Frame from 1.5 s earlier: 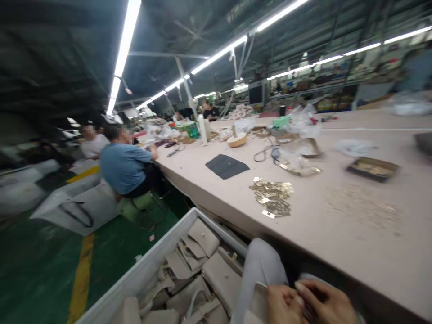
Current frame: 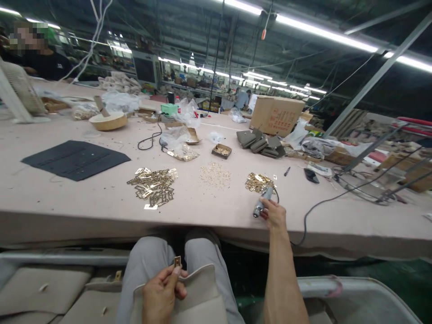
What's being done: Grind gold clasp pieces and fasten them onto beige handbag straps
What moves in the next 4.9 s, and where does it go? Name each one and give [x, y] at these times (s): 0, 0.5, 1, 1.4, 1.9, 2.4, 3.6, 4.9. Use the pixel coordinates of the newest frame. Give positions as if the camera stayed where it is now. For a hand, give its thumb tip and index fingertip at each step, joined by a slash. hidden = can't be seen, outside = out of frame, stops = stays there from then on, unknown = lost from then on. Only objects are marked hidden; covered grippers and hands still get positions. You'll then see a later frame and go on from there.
beige handbag: [194, 308] [191, 309] [188, 310] [189, 307] [187, 307] [187, 308] [185, 313] [185, 317]
gray corded electric screwdriver: [263, 201] [247, 197] [227, 190] [225, 188] [225, 189] [225, 189] [226, 192] [227, 192]
right hand: [260, 198]/[264, 199] [245, 193]/[246, 186] [227, 178]/[230, 182] [226, 177]/[228, 182] [228, 175]/[228, 183] [227, 176]/[228, 183] [227, 178]/[228, 185] [226, 180]/[229, 186]

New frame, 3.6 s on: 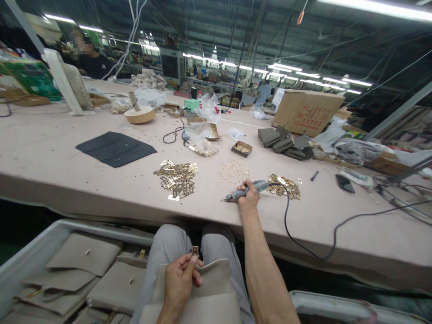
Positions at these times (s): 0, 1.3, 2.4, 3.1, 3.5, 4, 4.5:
beige handbag: [204, 302] [203, 306] outside outside outside outside [205, 301]
gray corded electric screwdriver: [247, 191] [248, 192] [230, 231] [220, 236] [223, 236] [261, 231] [276, 201]
right hand: [249, 177]/[250, 184] [248, 179]/[250, 185] [216, 221]/[222, 222] [200, 232]/[207, 232] [207, 230]/[213, 233] [254, 218]/[258, 222] [276, 188]/[279, 192]

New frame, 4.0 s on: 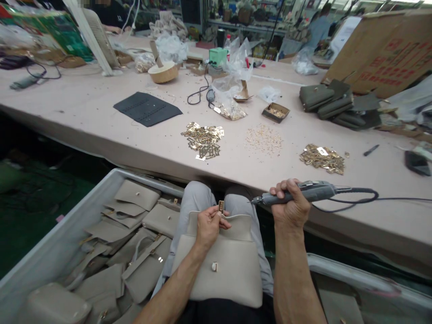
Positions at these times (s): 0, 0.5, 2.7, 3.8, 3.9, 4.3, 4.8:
beige handbag: [220, 260] [228, 239] stops
gray corded electric screwdriver: [296, 194] [315, 169] [298, 159] hidden hidden [299, 160] [299, 160]
right hand: [290, 181]/[293, 186] [320, 154]/[322, 160] [302, 146]/[305, 155] unknown

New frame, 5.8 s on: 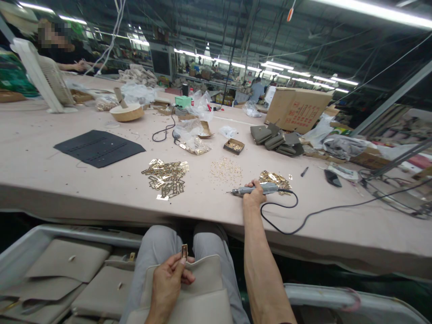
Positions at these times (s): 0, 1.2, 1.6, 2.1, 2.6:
beige handbag: [194, 299] [195, 300] [192, 307] outside outside
gray corded electric screwdriver: [255, 190] [255, 190] [259, 193] [228, 234] [214, 239]
right hand: [254, 180]/[259, 184] [253, 180]/[258, 184] [259, 181]/[263, 186] [217, 224]/[223, 224] [199, 231]/[204, 232]

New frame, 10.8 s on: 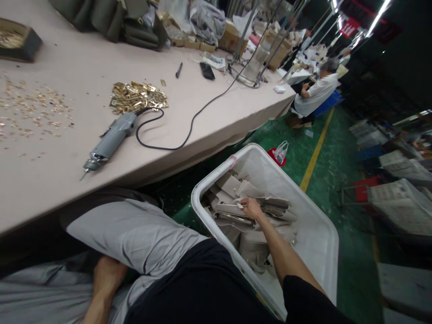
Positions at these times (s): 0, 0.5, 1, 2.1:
beige handbag: [236, 214] [233, 215] outside outside
left hand: [128, 254]/[125, 261] [95, 271]/[87, 263] outside outside
right hand: [242, 208]/[239, 205] [234, 188]/[231, 174] outside outside

